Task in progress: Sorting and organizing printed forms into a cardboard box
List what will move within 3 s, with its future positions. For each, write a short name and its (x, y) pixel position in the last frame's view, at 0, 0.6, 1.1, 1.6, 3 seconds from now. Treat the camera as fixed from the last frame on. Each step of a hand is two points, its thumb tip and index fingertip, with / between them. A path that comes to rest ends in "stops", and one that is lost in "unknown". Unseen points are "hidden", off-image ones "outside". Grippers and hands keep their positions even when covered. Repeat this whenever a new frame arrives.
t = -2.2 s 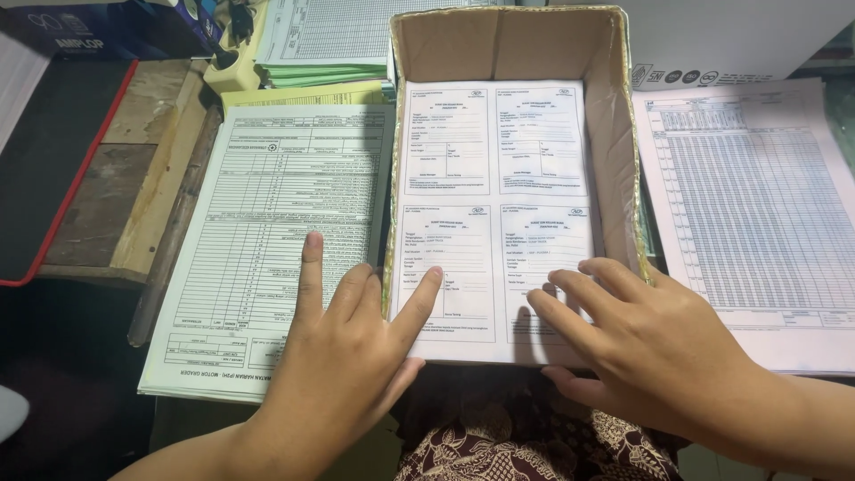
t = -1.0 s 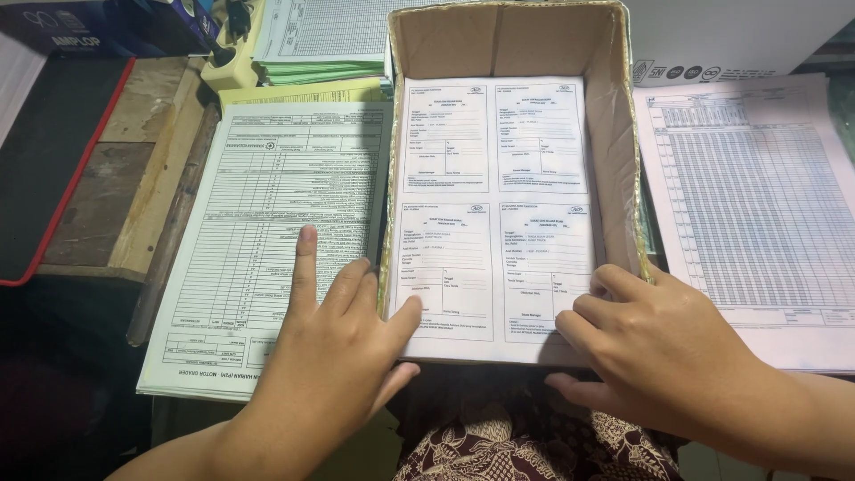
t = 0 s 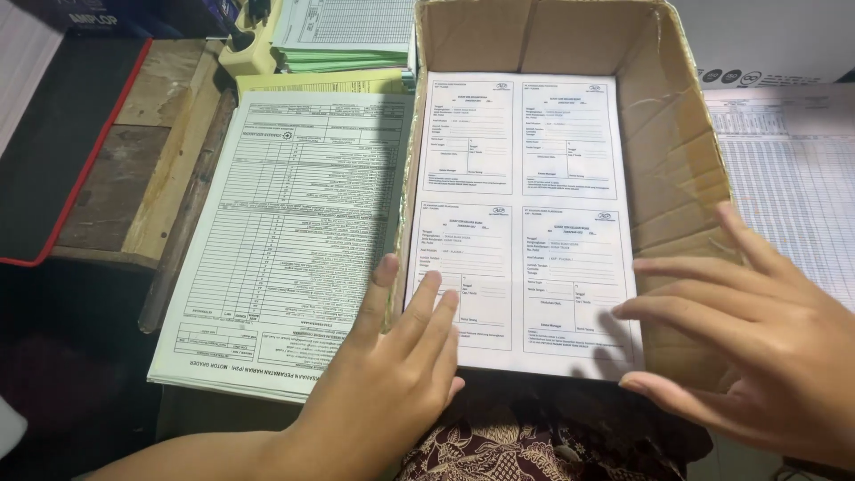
open cardboard box: (554, 194) (546, 200) (546, 200) (538, 187) (560, 199)
left hand: (463, 380)/(454, 326) (348, 178)/(348, 137) (380, 122)/(378, 92) (365, 104)/(364, 103) (357, 100)/(362, 104)
right hand: (622, 388)/(620, 316) (577, 324)/(556, 283) (473, 222)/(388, 188) (448, 202)/(417, 187) (446, 196)/(414, 182)

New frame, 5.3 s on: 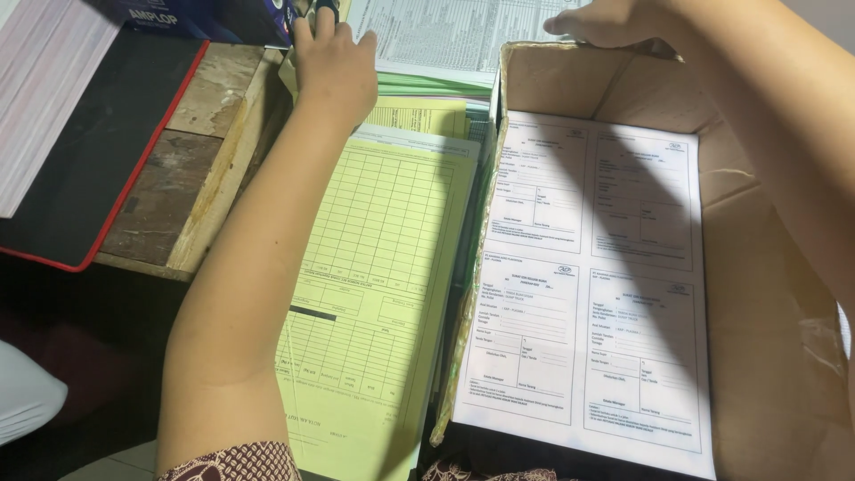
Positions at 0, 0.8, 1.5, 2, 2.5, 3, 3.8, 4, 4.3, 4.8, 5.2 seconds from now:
white checklist form: (448, 21) (434, 36) stops
yellow creased form: (363, 294) (363, 294) (336, 287) (361, 327) (538, 273) (648, 309) (606, 285) (594, 280) (611, 296) stops
open cardboard box: (641, 261) (641, 261) (634, 295) (720, 346) stops
left hand: (364, 72)/(368, 42) (383, 202)/(384, 134) (367, 438)/(394, 370) outside/(396, 460) (298, 452)/(338, 439) (519, 466)/outside (497, 398)/(489, 424) (484, 399)/(478, 417) (572, 470)/(586, 326) (532, 293)/(483, 216) outside/(541, 352)
right hand: (542, 27)/(590, 45) (494, 99)/(479, 56) (502, 464)/(459, 407) (451, 350)/(426, 331) (679, 281)/(644, 248) (848, 255)/(771, 260) outside/(768, 252) outside/(833, 206) outside outside/(770, 169) outside/(723, 308)

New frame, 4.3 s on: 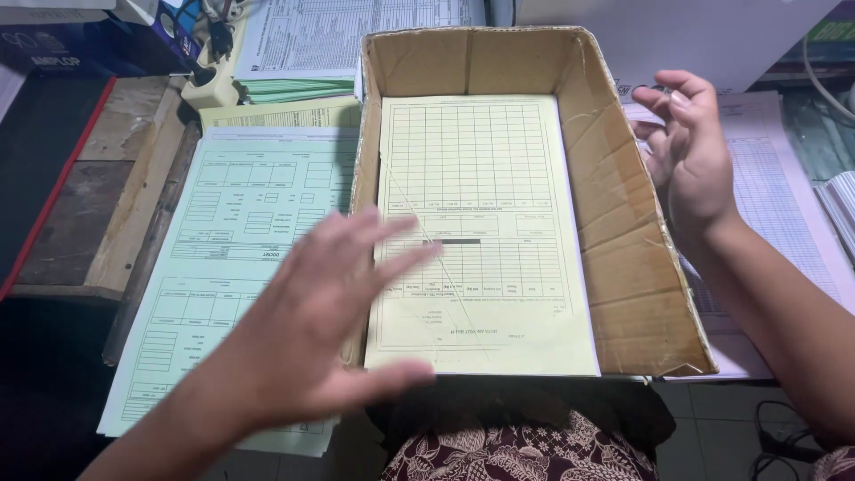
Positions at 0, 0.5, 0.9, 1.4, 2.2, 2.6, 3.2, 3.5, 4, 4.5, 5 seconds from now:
open cardboard box: (508, 210) (508, 210) (508, 210) (481, 207) (489, 211) stops
left hand: (420, 355)/(422, 237) (379, 221)/(361, 183) (408, 421)/(393, 269) (380, 360)/(398, 300) (475, 411)/(433, 302) (479, 417)/(426, 306) (499, 413)/(428, 283) (490, 415)/(421, 287) (461, 414)/(413, 309) (462, 419)/(423, 315) (389, 402)/(307, 372)
right hand: (680, 104)/(661, 80) (673, 83)/(585, 106) (583, 383)/(563, 221) (579, 387)/(608, 292) (503, 280)/(467, 225) (499, 256)/(477, 213) (449, 265)/(422, 178) (456, 267)/(424, 182) (462, 266)/(424, 181) (474, 260)/(430, 173) (658, 398)/(644, 331)

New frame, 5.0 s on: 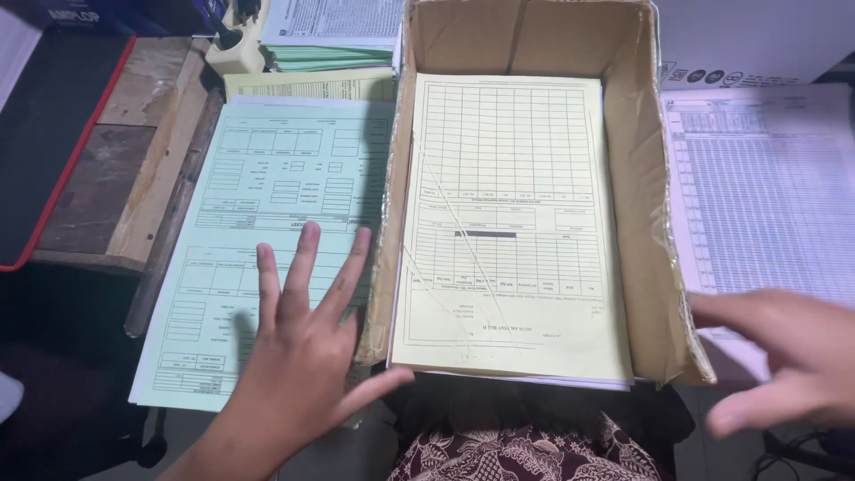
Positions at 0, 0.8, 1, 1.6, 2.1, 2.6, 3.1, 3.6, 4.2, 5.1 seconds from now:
pink grid form: (772, 220) (772, 220) (772, 220) (772, 220) (772, 220) (772, 220) (772, 220) (772, 220) (772, 249) (776, 245)
open cardboard box: (532, 195) (541, 192) (540, 192) (535, 191) (533, 188) (527, 190) (564, 182) stops
left hand: (418, 386)/(336, 349) (415, 365)/(378, 293) (422, 366)/(374, 299) (420, 370)/(389, 268) (417, 366)/(412, 270) (432, 393)/(366, 289) (596, 421)/(695, 275) (713, 270)/(720, 245) (660, 250)/(698, 226) (659, 259)/(733, 234)
right hand: (690, 401)/(679, 331) (611, 383)/(647, 332) (608, 386)/(645, 332) (607, 375)/(627, 312) (606, 367)/(625, 301) (607, 392)/(655, 336) (794, 394)/(822, 245) (781, 209)/(808, 166) (778, 201)/(789, 170) (826, 178)/(812, 165)

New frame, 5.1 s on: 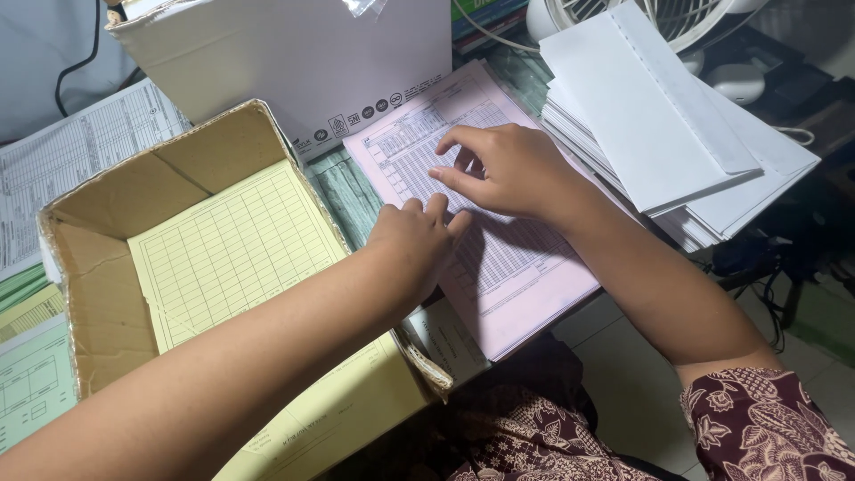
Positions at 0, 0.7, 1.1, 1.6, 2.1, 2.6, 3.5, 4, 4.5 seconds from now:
pink grid form: (481, 211) (480, 211) (480, 210) (480, 211) (482, 205) (491, 205) (384, 287) (270, 289) (274, 307)
left hand: (418, 271)/(457, 216) (427, 268)/(430, 253) (422, 269)/(440, 238) (426, 266)/(437, 246) (439, 248)/(439, 249) (429, 249)/(431, 250) (163, 343)/(182, 328) (89, 393)/(125, 376) (106, 418)/(149, 404)
right hand: (440, 165)/(441, 153) (450, 130)/(453, 154) (448, 140)/(448, 150) (447, 140)/(446, 149) (447, 138)/(446, 152) (453, 136)/(453, 149) (399, 209)/(379, 168) (257, 215)/(254, 208) (281, 217)/(250, 206)

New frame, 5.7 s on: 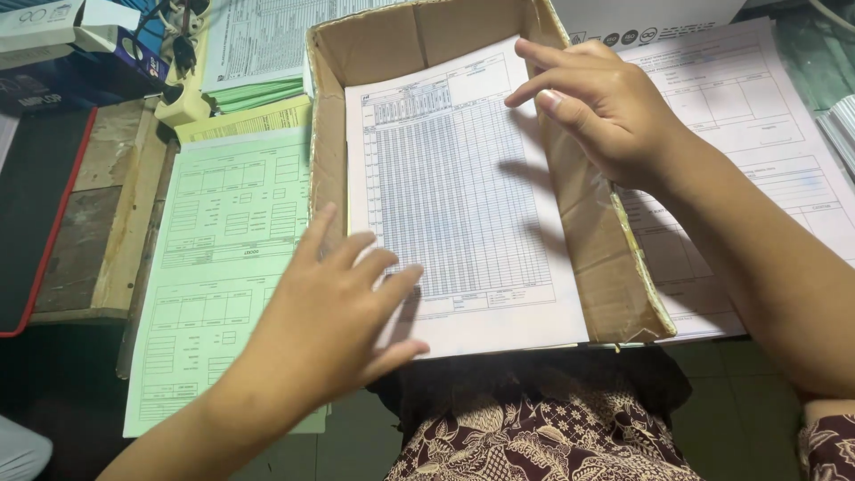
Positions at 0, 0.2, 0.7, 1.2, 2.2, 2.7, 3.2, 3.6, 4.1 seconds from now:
pink grid form: (457, 200) (459, 203) (451, 220) stops
green docket form: (227, 274) (227, 274) (227, 274) (227, 274) (227, 274) (227, 274) (233, 294) (206, 291) (239, 302)
open cardboard box: (474, 187) (474, 187) (474, 187) (474, 187) (446, 195) (464, 197) stops
left hand: (428, 351)/(412, 274) (418, 369)/(406, 288) (372, 249)/(331, 147) (389, 392)/(334, 242) (370, 377)/(292, 287) (376, 415)/(280, 300) (312, 422)/(264, 350) (163, 415)/(192, 406) outside/(207, 390)
right hand: (547, 101)/(514, 110) (550, 99)/(516, 111) (618, 25)/(570, 39) (542, 156)/(526, 65) (557, 365)/(505, 253) (555, 393)/(529, 212) (471, 315)/(391, 220) (285, 303)/(210, 243) (247, 285)/(229, 277)

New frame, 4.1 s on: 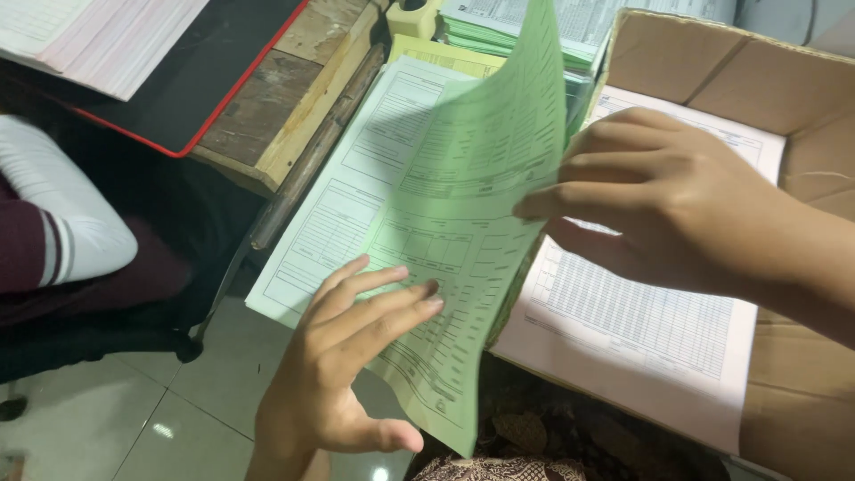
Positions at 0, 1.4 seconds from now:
green docket form: (461, 234) (678, 253)
left hand: (421, 450)/(436, 308) (631, 99)/(634, 117)
right hand: (538, 232)/(524, 216) outside/(793, 248)

